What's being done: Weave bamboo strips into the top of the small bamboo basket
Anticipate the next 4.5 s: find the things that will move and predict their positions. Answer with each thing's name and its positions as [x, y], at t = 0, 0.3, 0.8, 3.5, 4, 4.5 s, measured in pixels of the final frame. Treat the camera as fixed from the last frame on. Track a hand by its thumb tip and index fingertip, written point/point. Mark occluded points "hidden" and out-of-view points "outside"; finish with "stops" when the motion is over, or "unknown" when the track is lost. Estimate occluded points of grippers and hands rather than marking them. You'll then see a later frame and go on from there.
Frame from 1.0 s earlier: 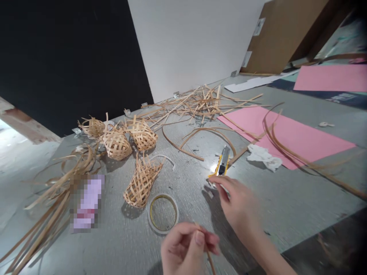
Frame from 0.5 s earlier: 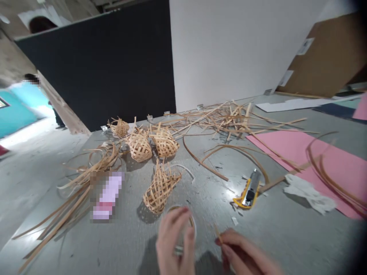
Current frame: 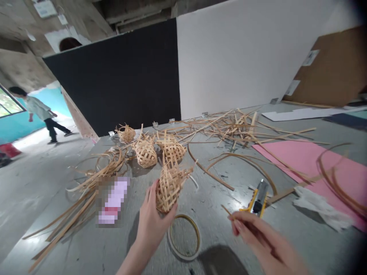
elongated woven bamboo basket: [170, 187] [184, 200] [193, 213] [185, 212] stops
long thin bamboo strip: [226, 201] [221, 184] [224, 217] [234, 200] stops
left hand: [172, 203]/[160, 181] [177, 208]/[174, 196] [169, 222]/[178, 208] [182, 224]/[166, 199] unknown

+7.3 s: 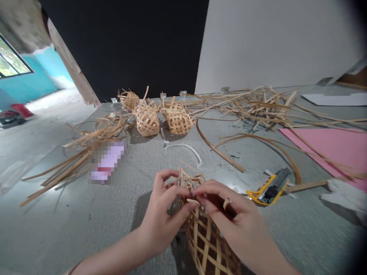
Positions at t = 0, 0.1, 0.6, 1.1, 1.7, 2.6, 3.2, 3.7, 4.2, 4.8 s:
elongated woven bamboo basket: [208, 238] [206, 239] [204, 232] [195, 233] [192, 231] [199, 230] [201, 228] [204, 231] [205, 233] [207, 234]
long thin bamboo strip: [226, 203] [227, 205] [245, 199] [245, 189] [245, 178] [241, 145] [247, 146] [242, 148] [241, 149] [238, 147]
left hand: [191, 201]/[193, 199] [191, 200]/[195, 202] [186, 204]/[192, 216] [183, 216]/[190, 227] [189, 210]/[188, 217] [189, 215]/[192, 222] [195, 224]/[198, 229] [194, 224]/[201, 232] [195, 229]/[203, 238] [195, 232]/[212, 238]
right hand: [200, 195]/[190, 197] [200, 195]/[191, 200] [239, 186]/[213, 182] unknown

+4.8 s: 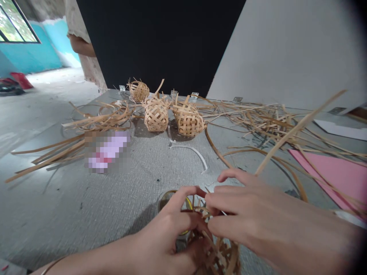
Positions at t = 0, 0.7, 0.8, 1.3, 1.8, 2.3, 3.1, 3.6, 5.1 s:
elongated woven bamboo basket: [218, 251] [218, 253] [218, 253] [217, 253] [209, 243] [211, 245] [206, 246] [212, 259] [213, 253]
long thin bamboo strip: [266, 160] [267, 161] [266, 161] [275, 157] [260, 138] [216, 124] [261, 138] [301, 133] [278, 210]
left hand: [203, 245]/[224, 257] [206, 244]/[222, 259] [206, 245]/[220, 254] [207, 243]/[224, 242] [200, 242]/[213, 249] [192, 222]/[190, 231] [188, 219]/[203, 207] [221, 247]/[211, 213] [211, 220]/[206, 232]
right hand: [217, 216]/[223, 242] [212, 221]/[217, 240] [215, 224]/[218, 243] [221, 226]/[220, 242] [221, 218]/[209, 219] [255, 182]/[234, 172] [209, 216]/[206, 204] [213, 218]/[214, 218] [253, 221]/[250, 230]

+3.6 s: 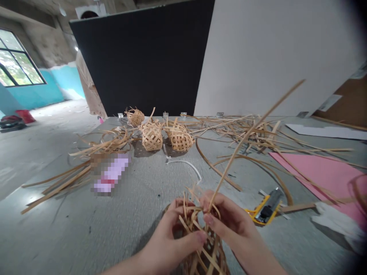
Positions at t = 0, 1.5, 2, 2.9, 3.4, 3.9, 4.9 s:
elongated woven bamboo basket: [204, 248] [204, 243] [203, 244] [202, 256] [206, 256] [212, 253] [218, 244]
long thin bamboo strip: [240, 145] [240, 199] [236, 170] [209, 154] [194, 160] [198, 152] [235, 139]
left hand: [208, 236]/[205, 216] [199, 215]/[200, 230] [191, 204]/[189, 205] [200, 226]/[206, 239] [196, 227]/[202, 243] [193, 229]/[196, 230] outside/[216, 225]
right hand: [199, 212]/[202, 215] [225, 210]/[228, 220] [216, 203]/[214, 207] [203, 210]/[208, 229] [200, 208]/[211, 230] [203, 199]/[209, 220] [228, 182]/[224, 189]

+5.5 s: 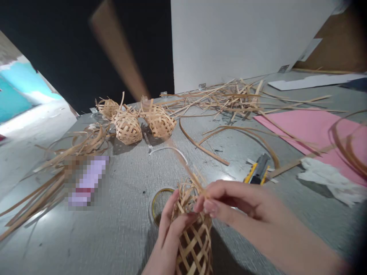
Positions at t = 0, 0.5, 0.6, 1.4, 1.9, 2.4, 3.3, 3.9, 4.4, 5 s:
long thin bamboo strip: [166, 137] [151, 140] [156, 135] [260, 142] [267, 144] [267, 145] [270, 137] [250, 132] [253, 114] [257, 116]
left hand: [190, 237]/[180, 192] [190, 217]/[178, 189] [186, 217]/[178, 189] [194, 260]/[186, 210] [192, 257]/[186, 220] [198, 265]/[188, 226] [196, 265]/[190, 218] [199, 266]/[186, 218] outside/[190, 218] [185, 245]/[172, 202]
right hand: [202, 195]/[205, 214] [192, 195]/[197, 211] [192, 195]/[195, 208] [206, 175]/[208, 186] [217, 173]/[219, 189] [210, 178]/[212, 189] [211, 181]/[212, 194] [213, 173]/[223, 203] [207, 181]/[215, 209] [203, 186]/[211, 211]

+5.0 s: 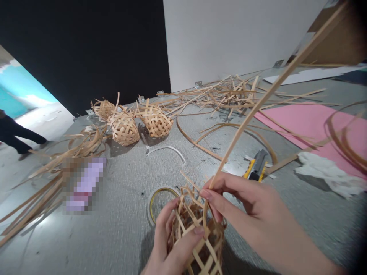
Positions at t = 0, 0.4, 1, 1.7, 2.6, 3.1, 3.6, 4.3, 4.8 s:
elongated woven bamboo basket: [198, 238] [196, 238] [189, 235] [188, 235] [193, 237] [200, 244] [203, 268] [163, 242] [153, 236]
long thin bamboo strip: [252, 113] [249, 111] [189, 127] [186, 129] [235, 139] [249, 187] [280, 214] [227, 186] [212, 178]
left hand: [185, 247]/[171, 203] [201, 265]/[198, 228] [193, 267]/[181, 225] [180, 237]/[163, 195] outside/[184, 201] outside/[184, 209] outside/[184, 236] [139, 229]/[163, 245] [139, 212]/[179, 218]
right hand: [200, 187]/[209, 212] [200, 190]/[207, 213] [189, 219]/[180, 195] [192, 228]/[172, 187] [230, 155]/[217, 142] [237, 159]/[220, 154] [264, 221]/[240, 228] [225, 176]/[226, 187] [213, 186]/[211, 193]

